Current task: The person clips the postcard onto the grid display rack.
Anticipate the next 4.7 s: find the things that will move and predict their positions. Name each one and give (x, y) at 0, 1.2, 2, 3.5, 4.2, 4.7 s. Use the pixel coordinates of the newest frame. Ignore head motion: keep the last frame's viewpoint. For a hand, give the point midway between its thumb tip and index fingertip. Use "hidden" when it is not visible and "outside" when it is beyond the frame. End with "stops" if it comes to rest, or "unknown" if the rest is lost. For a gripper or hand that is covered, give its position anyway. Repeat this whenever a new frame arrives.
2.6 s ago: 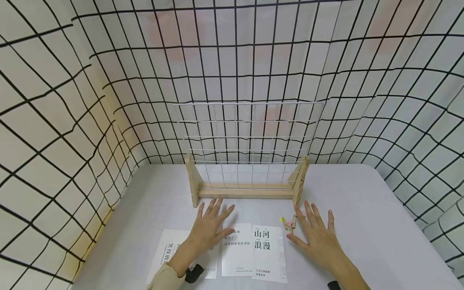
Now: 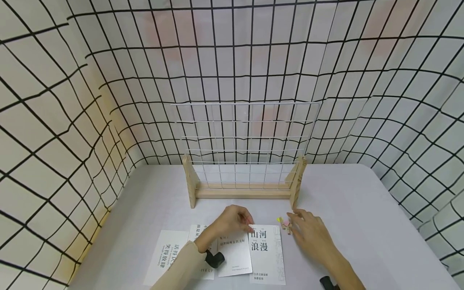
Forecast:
postcard with four large Chinese characters: (266, 254) (265, 249) (261, 236) (218, 172) (208, 144) (208, 140)
wooden clip with yellow heart: (281, 222) (279, 216) (282, 203) (272, 209) (266, 214) (259, 207)
left hand: (256, 227) (253, 222) (245, 211) (204, 155) (194, 127) (195, 122)
right hand: (291, 220) (285, 216) (286, 201) (275, 206) (271, 211) (266, 203)

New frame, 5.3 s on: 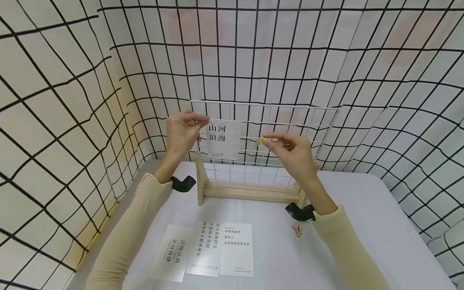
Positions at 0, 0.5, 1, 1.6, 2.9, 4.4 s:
wooden clip with yellow heart: (260, 142) (242, 119) (238, 116) (234, 117) stops
left hand: (211, 120) (212, 119) (212, 119) (212, 118) (212, 118) (229, 211)
right hand: (267, 141) (248, 117) (243, 114) (240, 115) (241, 114) (293, 211)

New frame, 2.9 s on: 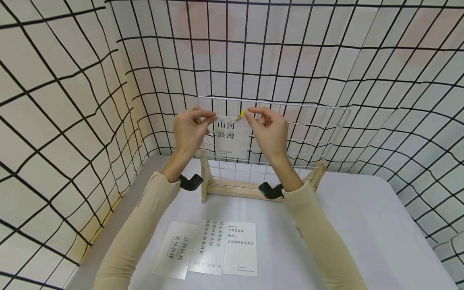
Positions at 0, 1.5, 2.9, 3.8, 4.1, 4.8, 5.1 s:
postcard with three small lines of text: (241, 248) (241, 248) (241, 248) (243, 254) (245, 253) (257, 247) (259, 252)
left hand: (219, 116) (233, 210) (237, 226) (241, 226) (243, 225) (249, 219) (247, 225)
right hand: (249, 112) (298, 211) (305, 229) (305, 237) (306, 238) (301, 224) (301, 223)

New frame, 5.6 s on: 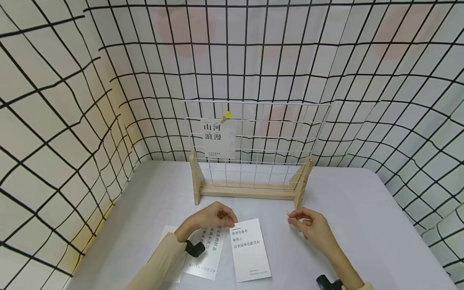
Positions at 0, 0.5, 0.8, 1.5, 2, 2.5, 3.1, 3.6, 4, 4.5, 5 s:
postcard with three small lines of text: (250, 250) (247, 247) (247, 246) (250, 236) (257, 209) (265, 169) (272, 143) stops
wooden clip with pink heart: (289, 215) (289, 214) (288, 215) (288, 216) (288, 217) (288, 219) (288, 220) (287, 220) (293, 201) (304, 142) (292, 120)
left hand: (239, 224) (236, 221) (235, 220) (241, 209) (249, 188) (253, 150) (263, 125) (264, 122) stops
right hand: (292, 218) (293, 215) (293, 215) (293, 216) (293, 216) (293, 218) (292, 219) (292, 218) (300, 202) (311, 141) (299, 121)

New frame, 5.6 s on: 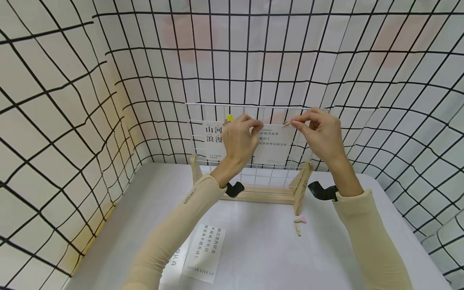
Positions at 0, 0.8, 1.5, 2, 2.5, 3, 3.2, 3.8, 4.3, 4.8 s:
left hand: (265, 123) (264, 122) (264, 122) (264, 124) (265, 126) (255, 143) (247, 155) (216, 202) (204, 223) (203, 229)
right hand: (295, 122) (294, 121) (293, 120) (294, 120) (294, 119) (291, 139) (291, 155) (302, 207) (298, 221) (299, 226)

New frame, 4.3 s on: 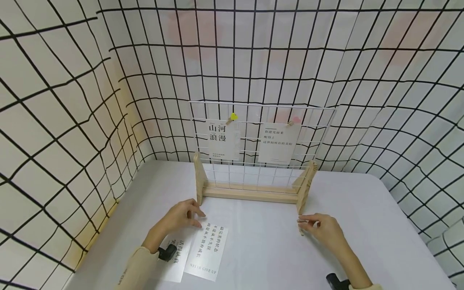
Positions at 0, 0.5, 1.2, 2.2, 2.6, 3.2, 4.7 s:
NEVER GIVE UP postcard: (207, 251) (207, 251) (207, 253) (212, 235) (216, 227) (225, 205) (235, 185)
wooden clip with pink heart: (302, 220) (302, 220) (302, 220) (301, 222) (296, 217) (292, 203) (281, 205)
left hand: (206, 221) (206, 227) (205, 228) (207, 210) (206, 204) (208, 190) (212, 185)
right hand: (302, 221) (302, 226) (302, 229) (302, 228) (299, 217) (292, 198) (283, 199)

